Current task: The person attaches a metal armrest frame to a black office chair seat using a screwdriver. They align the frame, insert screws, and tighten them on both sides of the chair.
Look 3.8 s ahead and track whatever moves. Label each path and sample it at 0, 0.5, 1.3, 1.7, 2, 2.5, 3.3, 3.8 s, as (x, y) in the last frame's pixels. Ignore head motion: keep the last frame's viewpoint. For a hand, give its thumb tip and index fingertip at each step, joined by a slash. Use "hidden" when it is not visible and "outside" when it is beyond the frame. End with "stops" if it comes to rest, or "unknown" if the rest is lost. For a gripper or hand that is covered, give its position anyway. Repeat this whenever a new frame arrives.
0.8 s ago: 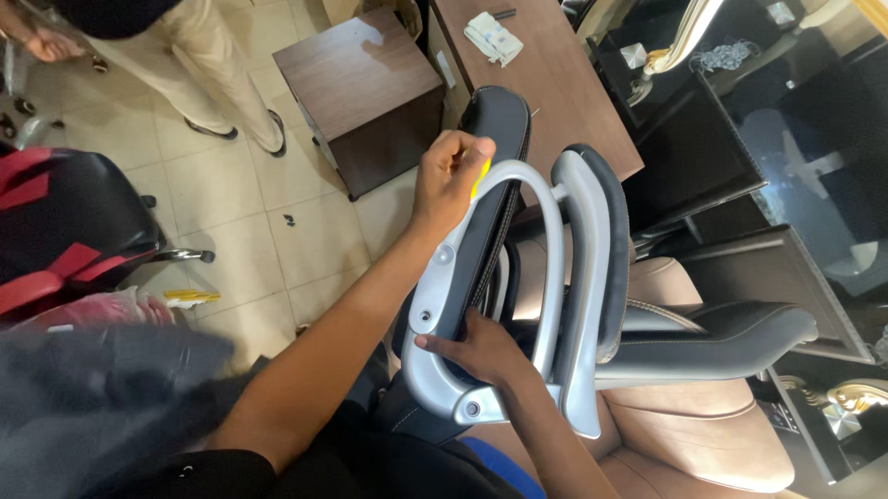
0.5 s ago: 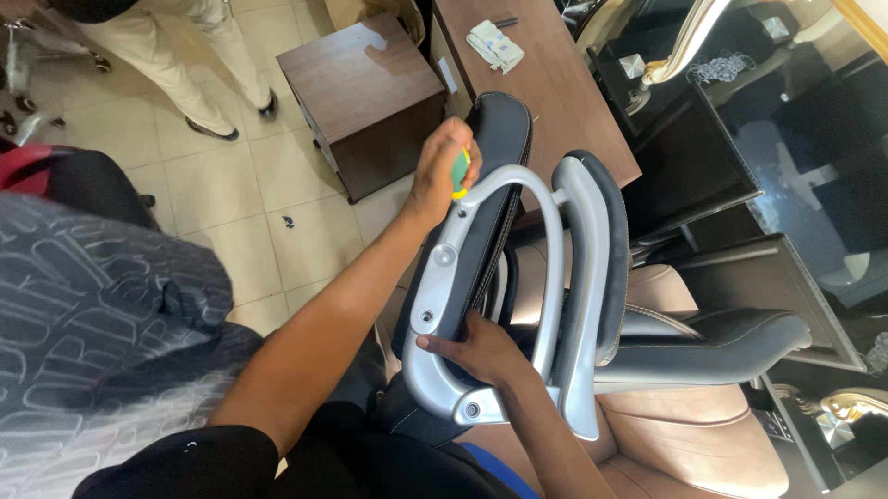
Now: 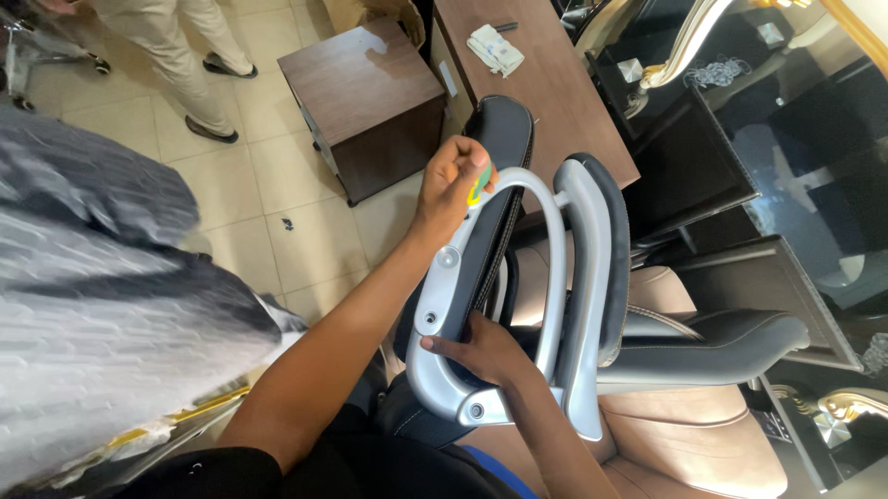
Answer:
green and yellow screwdriver: (479, 186) (469, 171) (463, 175) (478, 164) (477, 162) (449, 160) (460, 186) (454, 185)
left hand: (481, 156)/(485, 161) (492, 164)/(476, 163) (487, 157)/(473, 161) (507, 158)/(486, 161) (503, 155)/(488, 158) (460, 151)/(468, 163) (468, 158)/(472, 175) (460, 157)/(458, 175)
right hand: (424, 344)/(453, 326) (424, 345)/(450, 326) (421, 344)/(459, 320) (420, 346)/(469, 318) (421, 352)/(462, 300) (422, 355)/(459, 307) (418, 351)/(459, 303) (677, 442)/(686, 438)

